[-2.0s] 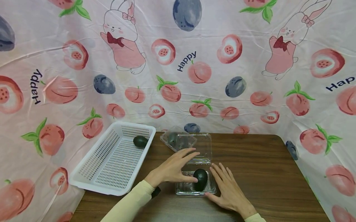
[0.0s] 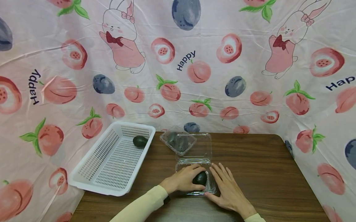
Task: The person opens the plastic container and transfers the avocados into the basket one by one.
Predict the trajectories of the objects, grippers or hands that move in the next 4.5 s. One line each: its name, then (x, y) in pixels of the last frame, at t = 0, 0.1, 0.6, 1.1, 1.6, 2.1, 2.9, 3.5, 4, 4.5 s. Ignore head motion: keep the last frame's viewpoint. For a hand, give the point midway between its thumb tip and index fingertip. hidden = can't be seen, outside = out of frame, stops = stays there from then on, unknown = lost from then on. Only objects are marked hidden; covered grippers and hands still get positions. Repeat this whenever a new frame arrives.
dark green avocado: (200, 179) (200, 179) (200, 179) (199, 179) (198, 178) (197, 176) (194, 174) (192, 170) (188, 165) (180, 156)
left hand: (199, 178) (199, 178) (198, 178) (198, 178) (197, 177) (195, 175) (193, 172) (190, 168) (186, 164) (179, 154)

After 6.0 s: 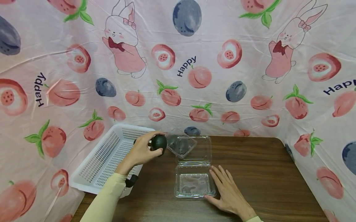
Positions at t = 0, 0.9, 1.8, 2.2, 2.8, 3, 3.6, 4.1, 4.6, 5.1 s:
dark green avocado: (159, 144) (142, 141) (128, 137) (125, 137) (123, 141) (123, 142) (124, 145) stops
left hand: (157, 142) (140, 137) (125, 133) (122, 133) (120, 136) (120, 137) (121, 141) (122, 142) stops

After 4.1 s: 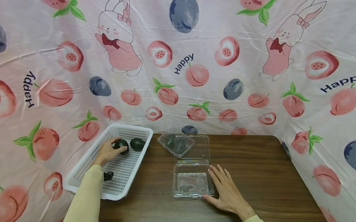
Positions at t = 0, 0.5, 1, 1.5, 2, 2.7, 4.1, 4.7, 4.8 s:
left hand: (119, 142) (119, 142) (120, 142) (120, 142) (120, 142) (121, 141) (125, 134) (137, 135) (141, 136)

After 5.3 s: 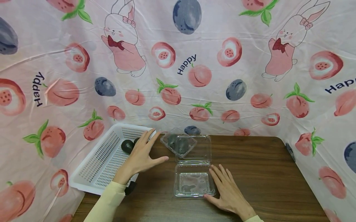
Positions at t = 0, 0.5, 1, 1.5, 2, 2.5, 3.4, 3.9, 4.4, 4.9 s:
open clear plastic clamshell container: (194, 167) (194, 167) (194, 167) (194, 167) (194, 167) (195, 168) (203, 167) (210, 165) (218, 165) (226, 164)
left hand: (158, 144) (171, 158) unknown
right hand: (201, 181) (201, 181) (200, 181) (200, 182) (200, 182) (202, 181) (210, 181) (215, 178) (223, 176) (231, 173)

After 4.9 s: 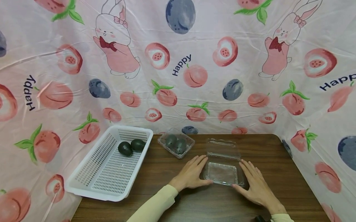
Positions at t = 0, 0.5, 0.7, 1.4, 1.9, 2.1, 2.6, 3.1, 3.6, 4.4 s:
open clear plastic clamshell container: (224, 163) (231, 161) (234, 161) (242, 159) (246, 157) (248, 157) (250, 157) stops
left hand: (204, 168) (211, 166) (214, 166) (222, 163) (228, 162) (229, 161) (231, 161) (232, 161) (234, 160) (229, 159)
right hand: (229, 172) (236, 171) (239, 170) (247, 168) (252, 167) (254, 166) (256, 166) (256, 166) (257, 165) (254, 161)

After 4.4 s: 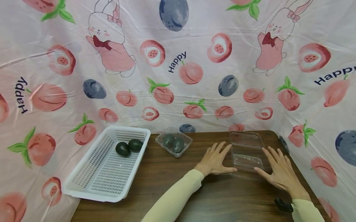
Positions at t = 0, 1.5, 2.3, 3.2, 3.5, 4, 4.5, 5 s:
left hand: (227, 156) (185, 147) (170, 143) (166, 139) (165, 138) (164, 138) (165, 140) (167, 144)
right hand: (251, 157) (217, 157) (197, 156) (182, 151) (179, 149) (176, 147) (177, 148) (180, 151)

